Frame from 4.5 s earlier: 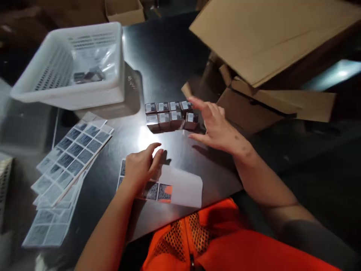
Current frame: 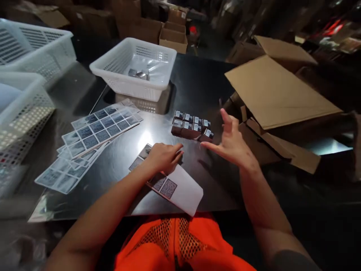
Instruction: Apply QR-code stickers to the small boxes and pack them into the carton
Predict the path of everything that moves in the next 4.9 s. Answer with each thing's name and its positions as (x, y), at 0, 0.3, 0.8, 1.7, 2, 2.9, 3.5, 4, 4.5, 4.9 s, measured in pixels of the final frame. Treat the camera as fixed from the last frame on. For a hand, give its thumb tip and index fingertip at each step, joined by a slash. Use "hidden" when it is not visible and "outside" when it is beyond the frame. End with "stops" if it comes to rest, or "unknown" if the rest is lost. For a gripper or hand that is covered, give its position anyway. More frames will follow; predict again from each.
small dark box with barcode: (207, 135) (207, 137) (197, 143) (184, 155) (186, 157) (186, 161) (182, 161) (221, 136) (176, 151) (165, 144)
partly used sticker sheet with white backing: (168, 181) (165, 183) (170, 181) (179, 189) (179, 189) (179, 189) (179, 189) (178, 176) (184, 173) (170, 168)
square QR-code sticker: (168, 188) (168, 188) (211, 122) (205, 136) (189, 159) (185, 164) (171, 165) hidden hidden hidden
left hand: (180, 152)/(179, 149) (179, 153)/(178, 147) (184, 152)/(186, 137) (187, 159)/(188, 143) (188, 161)/(188, 145) (189, 164)/(189, 148) (188, 166)/(202, 148) (178, 145)/(175, 147) (185, 156)/(179, 140) (174, 144)/(164, 138)
right hand: (202, 142)/(221, 112) (204, 139)/(225, 117) (209, 144)/(214, 126) (219, 137)/(222, 135) (205, 149)/(204, 139) (199, 153)/(204, 141) (201, 162)/(194, 143) (220, 139)/(223, 127) (190, 159)/(198, 142) (175, 177)/(175, 165)

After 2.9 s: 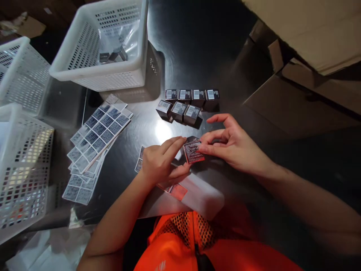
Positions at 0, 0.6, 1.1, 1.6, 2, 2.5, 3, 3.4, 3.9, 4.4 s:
small dark box with barcode: (192, 151) (185, 155) (237, 106) (181, 140) (168, 133) (166, 130) (167, 135) (167, 135) (164, 128) (161, 129)
partly used sticker sheet with white backing: (183, 188) (183, 188) (183, 174) (182, 177) (172, 165) (172, 168) (174, 170) (175, 175) (166, 169) (187, 195)
square QR-code sticker: (194, 152) (178, 155) hidden hidden hidden hidden hidden hidden hidden hidden
square QR-code sticker: (169, 182) (169, 182) (169, 182) (169, 182) (169, 182) (182, 167) (182, 171) (182, 173) (175, 161) (199, 170)
left hand: (191, 161)/(187, 140) (190, 163)/(200, 142) (172, 140)/(172, 141) (187, 148)/(177, 130) (172, 135)/(161, 130) (169, 132)/(157, 124) (171, 135)/(160, 128) (171, 133)/(162, 129) (169, 129)/(159, 128) (167, 132)/(155, 120)
right hand: (197, 148)/(207, 125) (202, 162)/(193, 131) (233, 115)/(237, 93) (189, 156)/(196, 131) (182, 172)/(179, 159) (186, 162)/(182, 162) (185, 167)/(181, 165) (186, 173)/(181, 170) (182, 164)/(175, 165) (208, 178)/(208, 176)

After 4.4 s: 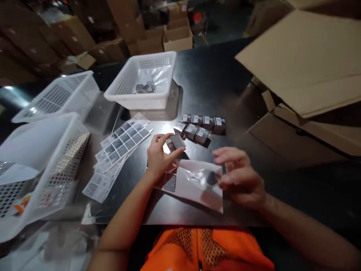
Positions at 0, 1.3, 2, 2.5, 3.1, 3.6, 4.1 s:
small dark box with barcode: (175, 144) (205, 160) (204, 160) (204, 160) (214, 166) (242, 142) (240, 144)
square QR-code sticker: (208, 178) (207, 160) (206, 160) (206, 160) (216, 167) hidden hidden
left hand: (183, 146)/(174, 136) (201, 170)/(200, 153) (202, 170)/(200, 154) (202, 171)/(200, 153) (207, 182)/(204, 153) (178, 149)/(176, 154) (181, 148)/(179, 155)
right hand: (216, 183)/(216, 177) (207, 161)/(217, 144) (207, 160)/(217, 144) (207, 161)/(217, 145) (214, 164)/(208, 142) (239, 150)/(240, 133) (197, 180)/(191, 160)

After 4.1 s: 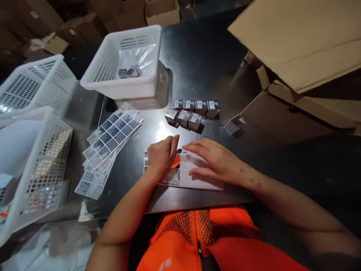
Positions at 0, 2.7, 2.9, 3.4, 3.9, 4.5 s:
small dark box with barcode: (233, 126) (354, 147) hidden hidden hidden hidden
partly used sticker sheet with white backing: (183, 169) (178, 180) (183, 173) (183, 168) (176, 168) (182, 178)
square QR-code sticker: hidden hidden hidden (173, 155) (190, 133) (212, 103)
small open cardboard carton: (290, 113) (340, 155) (323, 154) stops
left hand: (173, 136)/(172, 144) (178, 144)/(174, 151) (172, 137)/(172, 144) (161, 130)/(162, 134) (162, 132)/(161, 139) (177, 142)/(174, 138)
right hand: (191, 167)/(184, 147) (348, 139)/(353, 126) (272, 157)/(272, 144) (177, 152)/(175, 146) (183, 161)/(176, 161) (200, 124)/(214, 109)

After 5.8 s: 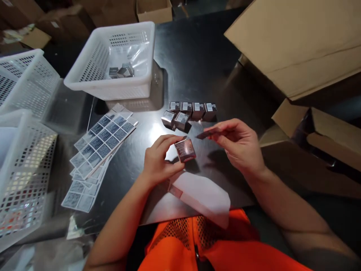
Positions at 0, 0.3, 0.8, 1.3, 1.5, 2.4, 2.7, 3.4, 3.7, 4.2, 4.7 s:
small dark box with barcode: (185, 150) (191, 156) (192, 159) (192, 160) (193, 160) (194, 160) (170, 138) (167, 136) (167, 135) (180, 145) (190, 156)
partly used sticker sheet with white backing: (191, 193) (191, 193) (191, 193) (191, 193) (191, 193) (191, 193) (191, 193) (177, 167) (179, 166) (198, 191) (198, 191)
square QR-code sticker: (205, 134) (196, 155) (194, 159) (195, 160) (195, 160) (195, 160) (171, 136) (167, 134) (166, 133) hidden hidden
square QR-code sticker: hidden hidden hidden hidden hidden hidden (176, 179) (174, 174) (170, 179) (209, 140) (197, 155)
left hand: (181, 156)/(183, 139) (184, 162)/(189, 144) (188, 166)/(190, 147) (191, 167)/(191, 148) (191, 167)/(191, 148) (192, 167)/(192, 149) (170, 146)/(165, 131) (168, 143)/(161, 131) (171, 141)/(163, 131) (181, 156)/(175, 136) (188, 164)/(188, 144)
right hand: (208, 135)/(215, 130) (199, 154)/(201, 137) (197, 159)/(203, 135) (198, 159)/(204, 135) (197, 159)/(203, 135) (194, 153)/(204, 133) (191, 160)/(200, 144) (181, 170)/(178, 168) (184, 179)/(177, 180) (217, 138)/(222, 134) (201, 149)/(212, 129)

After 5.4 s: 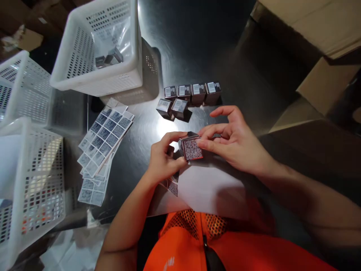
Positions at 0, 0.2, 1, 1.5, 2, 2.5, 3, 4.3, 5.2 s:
small dark box with barcode: (191, 148) (190, 148) (194, 162) outside outside outside hidden hidden hidden
small dark box with barcode: (180, 108) (180, 108) (180, 108) (180, 108) (180, 108) (180, 108) (180, 108) (180, 110) (192, 129)
partly used sticker sheet with white backing: (201, 188) (201, 188) (201, 188) (201, 188) (201, 188) (201, 188) (182, 169) (181, 177) (174, 205)
square QR-code sticker: (193, 149) (193, 149) (195, 165) outside hidden hidden hidden hidden hidden
small open cardboard carton: (324, 111) (324, 111) (324, 111) (324, 111) outside outside outside stops
left hand: (188, 156)/(185, 137) (187, 156)/(185, 137) (194, 166)/(185, 139) (194, 158)/(182, 134) (191, 155)/(179, 133) (186, 149)/(179, 132) (151, 131)/(155, 122) (131, 123)/(141, 142) (174, 145)/(167, 124)
right hand: (197, 141)/(212, 118) (197, 142)/(213, 118) (203, 169)/(188, 131) unknown

